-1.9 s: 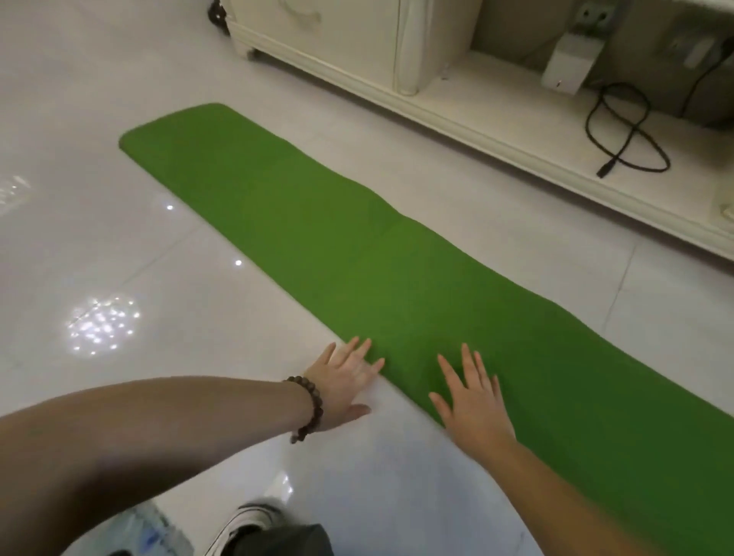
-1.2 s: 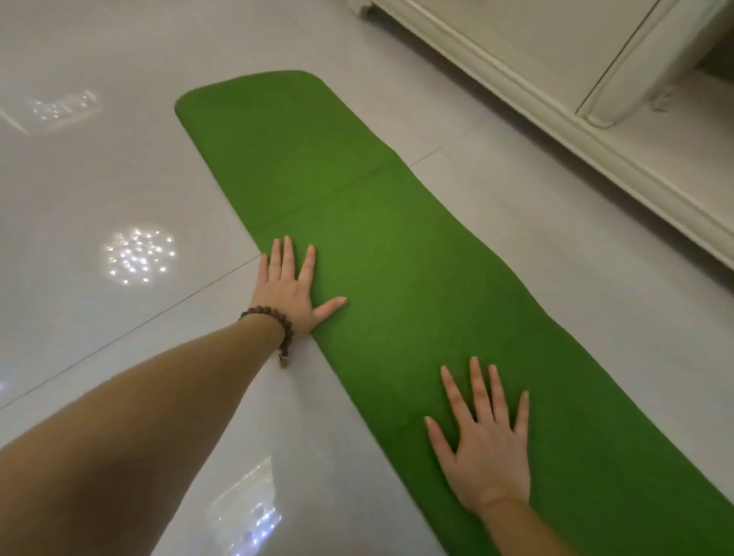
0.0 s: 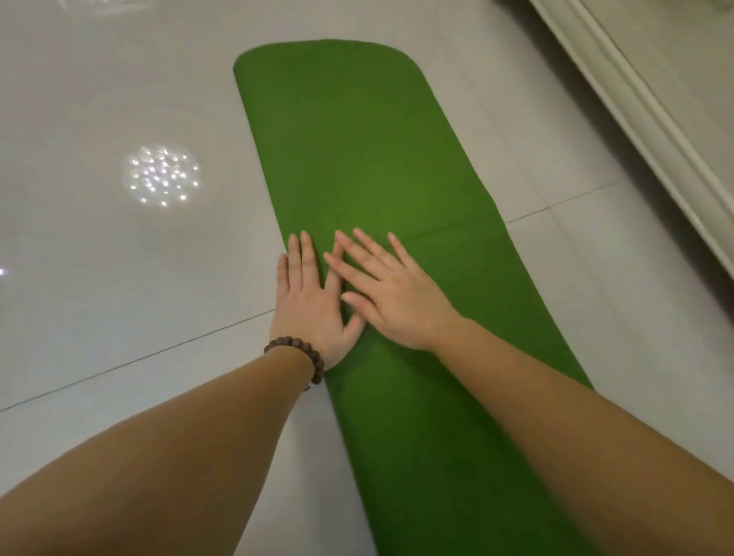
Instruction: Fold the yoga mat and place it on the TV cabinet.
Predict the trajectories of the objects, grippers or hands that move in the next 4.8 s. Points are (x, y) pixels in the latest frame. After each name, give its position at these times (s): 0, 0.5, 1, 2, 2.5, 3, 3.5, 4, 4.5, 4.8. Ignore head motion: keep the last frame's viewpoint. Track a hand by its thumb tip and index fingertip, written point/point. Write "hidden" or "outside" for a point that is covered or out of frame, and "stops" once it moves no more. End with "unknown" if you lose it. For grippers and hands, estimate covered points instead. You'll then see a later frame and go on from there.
left hand: (363, 295)/(335, 241) (367, 298)/(335, 241) (365, 298)/(336, 241) (359, 297)/(335, 246) (370, 296)/(334, 246) outside outside outside outside outside
right hand: (349, 294)/(335, 253) (281, 176)/(282, 137) (345, 135)/(352, 105) (645, 452)/(698, 442) outside/(547, 509) outside/(551, 515) outside outside outside unknown

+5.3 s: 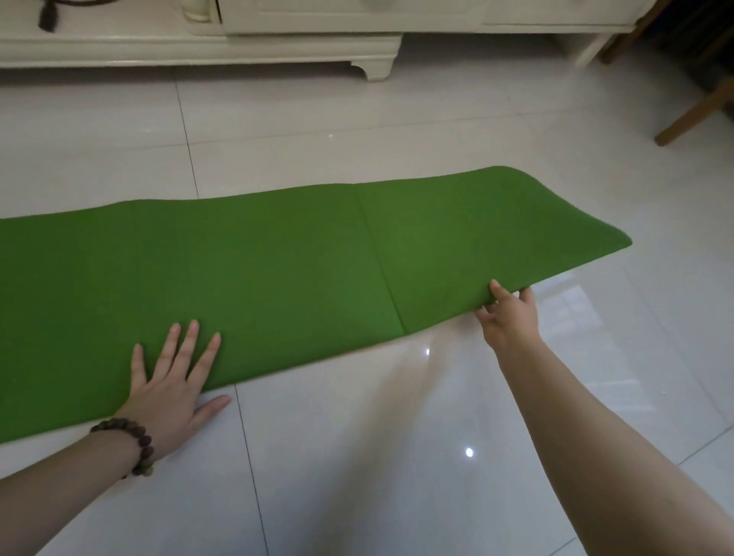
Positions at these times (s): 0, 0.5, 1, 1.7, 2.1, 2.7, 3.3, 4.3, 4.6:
green yoga mat: (149, 298) outside outside outside outside outside outside outside (68, 185)
left hand: (228, 386)/(212, 338) (174, 393)/(156, 341) (121, 397)/(100, 339) (163, 398)/(161, 341) (167, 400)/(165, 343) (165, 394)/(164, 341) (129, 375)/(138, 323) (102, 100)/(104, 35) outside/(41, 31)
right hand: (487, 288)/(500, 271) (408, 280)/(413, 238) (282, 367)/(274, 330) (244, 304)/(242, 267) (242, 318)/(241, 281) (312, 245)/(328, 218) (247, 363)/(226, 313) (182, 173)/(171, 83) (62, 216)/(77, 56)

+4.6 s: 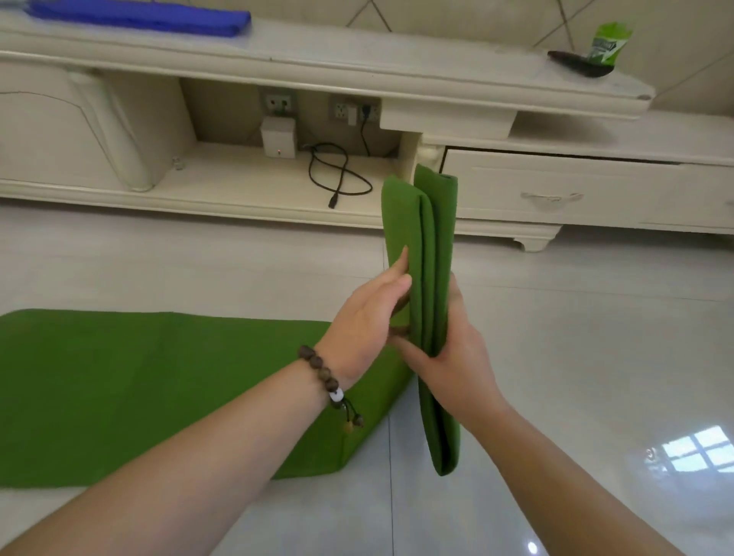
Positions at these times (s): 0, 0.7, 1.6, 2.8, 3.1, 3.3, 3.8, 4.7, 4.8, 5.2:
green yoga mat: (401, 321) (335, 356) (411, 384) (383, 383) (384, 364) (381, 361) (385, 290) (378, 323) (387, 297) (406, 356)
left hand: (408, 276)/(423, 251) (289, 294)/(304, 276) (373, 384)/(380, 359) (308, 474)/(329, 413) (300, 434)/(312, 386) (298, 400)/(300, 347) (311, 259)/(288, 214) (329, 243)/(348, 204) (330, 232)/(340, 180) (378, 344)/(358, 270)
right hand: (392, 337)/(433, 262) (368, 400)/(401, 326) (505, 414)/(512, 349) (399, 475)/(410, 395) (380, 457)/(369, 385) (391, 420)/(385, 367) (405, 315)/(412, 260) (416, 338)/(453, 250) (444, 301)/(465, 224) (456, 342)/(449, 272)

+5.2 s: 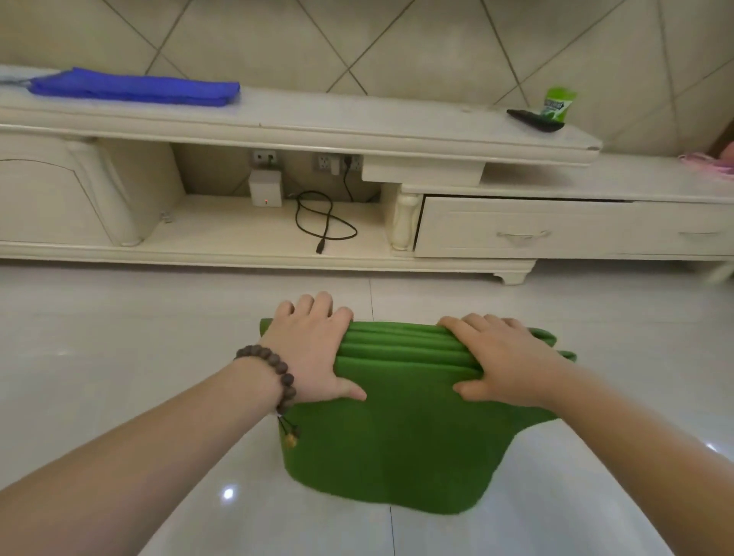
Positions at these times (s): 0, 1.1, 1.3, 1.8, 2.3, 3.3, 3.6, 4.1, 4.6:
green yoga mat: (401, 401) (403, 402) (410, 324) (386, 405) (386, 414) (382, 418) (382, 418) (384, 420) (401, 379)
left hand: (373, 392)/(350, 319) (361, 369)/(341, 328) (335, 340)/(331, 300) (319, 534)/(337, 447) (305, 489)/(314, 439) (365, 468)/(345, 418) (358, 457)/(345, 416) (319, 398)/(299, 401) (308, 393)/(295, 352)
right hand: (448, 384)/(436, 316) (471, 381)/(483, 340) (484, 355)/(496, 317) (475, 523)/(459, 443) (458, 499)/(435, 448) (387, 447)/(382, 415) (425, 413)/(433, 383) (444, 389)/(468, 398) (484, 405)/(487, 366)

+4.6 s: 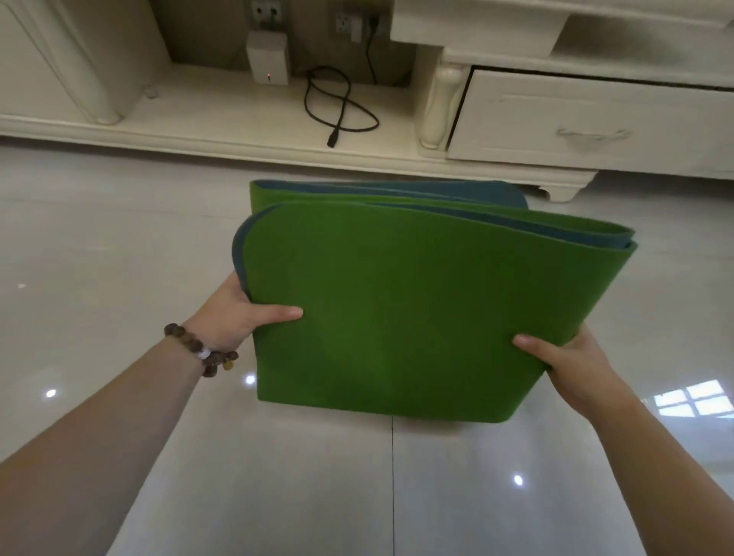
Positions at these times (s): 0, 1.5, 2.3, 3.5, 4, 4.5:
green yoga mat: (419, 304) (385, 381) (384, 380) (444, 523) hidden hidden
left hand: (302, 311)/(293, 261) (333, 359)/(314, 311) (333, 371)/(303, 317) (233, 485)/(190, 310) unknown
right hand: (519, 342)/(524, 295) (456, 350)/(484, 321) (455, 366)/(481, 324) (682, 496)/(721, 372) unknown

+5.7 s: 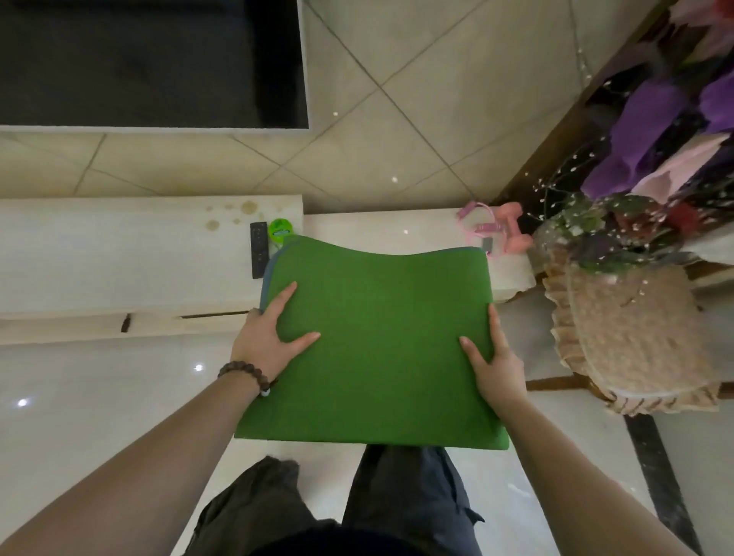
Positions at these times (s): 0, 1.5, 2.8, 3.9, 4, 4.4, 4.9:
green yoga mat: (378, 344) (385, 241) (378, 238) stops
left hand: (321, 329)/(293, 278) (353, 257)/(332, 235) (368, 263)/(353, 246) (368, 264)/(354, 246) (368, 262)/(355, 245) (379, 215)/(361, 194) (374, 228)/(334, 215)
right hand: (462, 336)/(492, 302) (425, 245)/(441, 229) (400, 251)/(407, 236) (409, 261)/(420, 243) (411, 255)/(421, 240) (437, 210)/(445, 194) (419, 215)/(412, 192)

